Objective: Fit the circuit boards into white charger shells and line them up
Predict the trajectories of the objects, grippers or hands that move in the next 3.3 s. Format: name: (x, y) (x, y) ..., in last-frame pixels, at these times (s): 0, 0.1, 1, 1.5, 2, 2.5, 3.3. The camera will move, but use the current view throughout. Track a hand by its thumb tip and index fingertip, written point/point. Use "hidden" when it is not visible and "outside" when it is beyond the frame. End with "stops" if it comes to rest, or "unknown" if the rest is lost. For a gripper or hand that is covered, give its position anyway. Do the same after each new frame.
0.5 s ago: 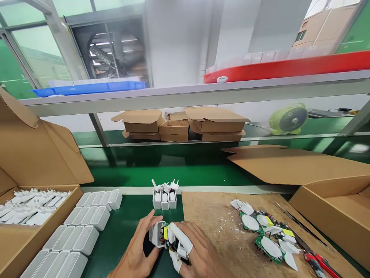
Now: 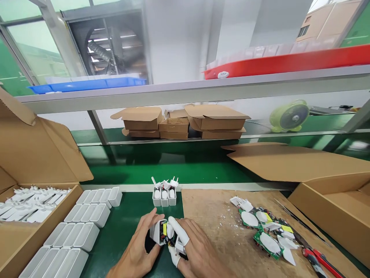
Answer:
white charger shell: (156, 232) (156, 233) (159, 233) (164, 230) stops
circuit board with plug cap: (166, 232) (166, 232) (168, 232) (163, 231) (160, 225) (160, 226) (163, 224)
left hand: (157, 238)/(155, 209) (156, 238)/(155, 209) (160, 241)/(160, 211) (159, 233)/(157, 207) (159, 228)/(160, 206) (160, 234)/(170, 218) (147, 222)/(152, 206)
right hand: (186, 254)/(168, 225) (185, 253)/(168, 225) (179, 245)/(167, 218) (175, 237)/(165, 223) (177, 243)/(160, 232) (179, 249)/(165, 239) (176, 239)/(160, 229)

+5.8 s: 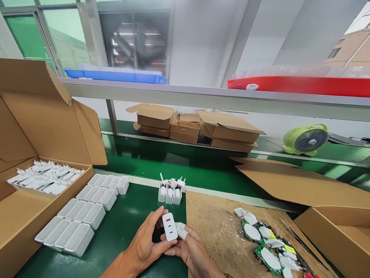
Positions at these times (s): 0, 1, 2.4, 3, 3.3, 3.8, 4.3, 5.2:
white charger shell: (169, 227) (169, 221) (173, 221) (148, 196) (148, 187) stops
left hand: (171, 239)/(162, 207) (165, 230)/(166, 208) (175, 232)/(176, 221) (152, 200)/(149, 195) (155, 187)/(158, 181) (161, 193)/(162, 192) (163, 198)/(164, 194) (168, 198)/(171, 197)
right hand: (174, 226)/(168, 226) (172, 231)/(174, 215) (173, 234)/(171, 221) (174, 239)/(174, 210) (171, 245)/(170, 213) (174, 248)/(168, 224) (177, 243)/(172, 216) (187, 201)/(180, 188)

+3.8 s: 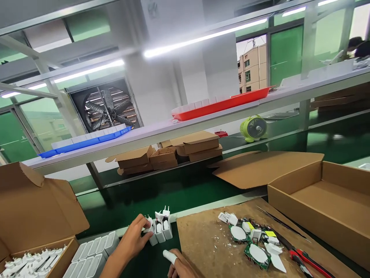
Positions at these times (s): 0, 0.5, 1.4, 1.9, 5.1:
white charger shell: (132, 230) (132, 230) (132, 230) (132, 230) (148, 236)
row of white chargers with plug caps: (160, 229) (160, 230) (159, 229) (158, 230) (163, 237)
left hand: (148, 231)/(149, 230) (152, 236)/(151, 231) (156, 233)/(158, 230) (158, 233)/(161, 226) (153, 248)/(144, 208)
right hand: outside/(162, 264) outside/(163, 252) (171, 227)/(162, 216) (170, 234)/(160, 224) (174, 248)/(172, 216)

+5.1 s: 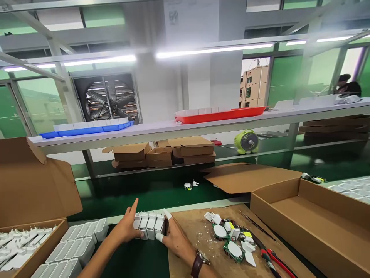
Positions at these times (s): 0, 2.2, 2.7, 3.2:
row of white chargers with plug caps: (152, 226) hidden outside outside

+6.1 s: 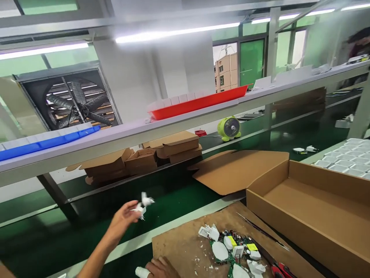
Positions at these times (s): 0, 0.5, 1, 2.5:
white charger with loose plug cap: (141, 208) (137, 215) (136, 221) outside
left hand: (140, 212)/(139, 203) (137, 223)/(147, 202) (137, 228)/(135, 212) outside/(138, 276)

